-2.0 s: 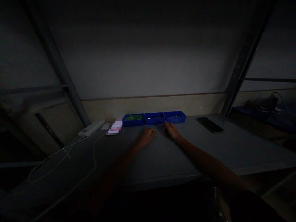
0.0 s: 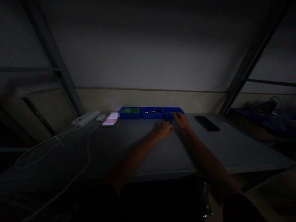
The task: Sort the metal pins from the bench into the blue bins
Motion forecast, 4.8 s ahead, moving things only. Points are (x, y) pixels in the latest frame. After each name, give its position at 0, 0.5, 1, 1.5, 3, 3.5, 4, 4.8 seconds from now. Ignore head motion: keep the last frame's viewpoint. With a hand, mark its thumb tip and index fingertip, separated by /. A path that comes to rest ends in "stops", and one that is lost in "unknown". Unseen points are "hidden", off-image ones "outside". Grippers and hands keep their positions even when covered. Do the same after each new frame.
blue plastic bin: (152, 113) (152, 113) (152, 113) (152, 113) (149, 126) (146, 124) stops
blue plastic bin: (173, 113) (173, 113) (173, 113) (173, 113) (172, 117) (174, 118) (173, 120) (187, 114)
small metal pin: hidden (153, 125) (155, 123) (170, 102) hidden hidden hidden hidden
bunch of thin metal pins: (174, 112) (174, 112) (174, 112) hidden (171, 119) (172, 121) (167, 127) (177, 131)
bunch of thick metal pins: (152, 112) (152, 112) (152, 112) (152, 112) (149, 127) (146, 124) stops
left hand: (172, 130)/(173, 131) (149, 124)/(151, 123) (152, 124)/(152, 126) (156, 118)/(156, 116) (151, 134)/(147, 126) (144, 132)/(144, 127) (145, 131)/(144, 126) (174, 129)/(165, 124)
right hand: (174, 113)/(174, 115) (156, 128)/(154, 128) (155, 124)/(156, 127) (171, 105)/(174, 104) (177, 115)/(177, 112) (180, 117)/(186, 112) (177, 120)/(182, 114) (194, 116)/(200, 116)

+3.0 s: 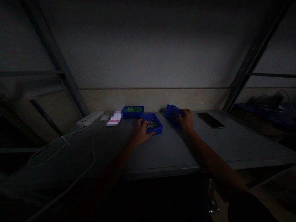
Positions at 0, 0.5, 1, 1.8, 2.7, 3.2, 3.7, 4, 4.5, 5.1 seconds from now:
blue plastic bin: (174, 115) (176, 115) (175, 117) (189, 112) hidden hidden hidden (181, 112) stops
bunch of thin metal pins: (173, 117) (174, 119) (170, 125) (179, 129) (180, 128) (181, 133) (183, 133) (181, 133) (185, 136) (183, 137)
left hand: (154, 132)/(150, 124) (147, 131)/(146, 126) (148, 129)/(147, 124) (177, 126)/(167, 122) (178, 121)/(173, 120) (188, 129)/(189, 131) (176, 130)/(176, 126) (178, 145)/(172, 133) (184, 129)/(181, 123) (186, 146)/(183, 128)
right hand: (179, 113)/(179, 110) (182, 115)/(188, 110) (180, 118)/(184, 112) (197, 113)/(203, 113) unknown

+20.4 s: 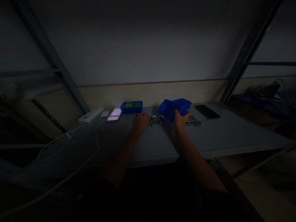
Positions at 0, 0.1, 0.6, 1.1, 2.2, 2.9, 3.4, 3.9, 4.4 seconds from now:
blue plastic bin: (132, 107) (132, 107) (132, 107) (132, 107) (132, 107) (130, 108) (145, 105) (158, 104) (152, 104)
blue plastic bin: (170, 110) (170, 111) (160, 112) (166, 95) (153, 104) stops
blue plastic bin: (183, 105) (183, 105) (183, 105) (183, 105) (179, 102) (175, 101) stops
bunch of thick metal pins: (155, 120) (155, 121) (151, 121) (156, 118) (148, 116) stops
bunch of green plastic pieces: (132, 105) (132, 105) (132, 105) (132, 105) hidden (131, 105) (145, 103) (157, 104) hidden
left hand: (148, 117)/(147, 117) (149, 116)/(147, 117) (149, 117)/(147, 119) (155, 119)/(156, 117) (139, 102)/(139, 100) (127, 111)/(125, 111) (136, 110)/(132, 108) (148, 101)/(147, 100) unknown
right hand: (176, 110)/(183, 107) (175, 110)/(184, 107) (164, 122)/(163, 108) (174, 92)/(180, 90) (166, 99)/(168, 102) (167, 98)/(167, 102) (157, 99)/(152, 102) (165, 98)/(169, 97) (150, 107)/(157, 99)

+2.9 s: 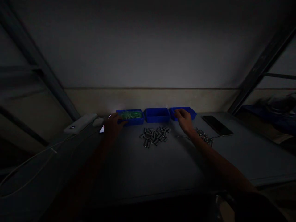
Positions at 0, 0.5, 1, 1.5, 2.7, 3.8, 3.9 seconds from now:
blue plastic bin: (130, 117) (149, 120) (164, 116) (159, 118) (188, 110) (163, 115) (152, 113)
bunch of green plastic pieces: (131, 115) (151, 118) (164, 117) hidden (161, 127) (172, 137) (172, 137)
left hand: (126, 122)/(123, 121) (139, 128)/(134, 126) (153, 114)/(151, 111) unknown
right hand: (176, 110)/(174, 114) (166, 113)/(158, 116) (174, 111)/(177, 109) (156, 124)/(164, 113) (202, 108)/(203, 108) (180, 109)/(172, 111) (174, 111)/(169, 112)

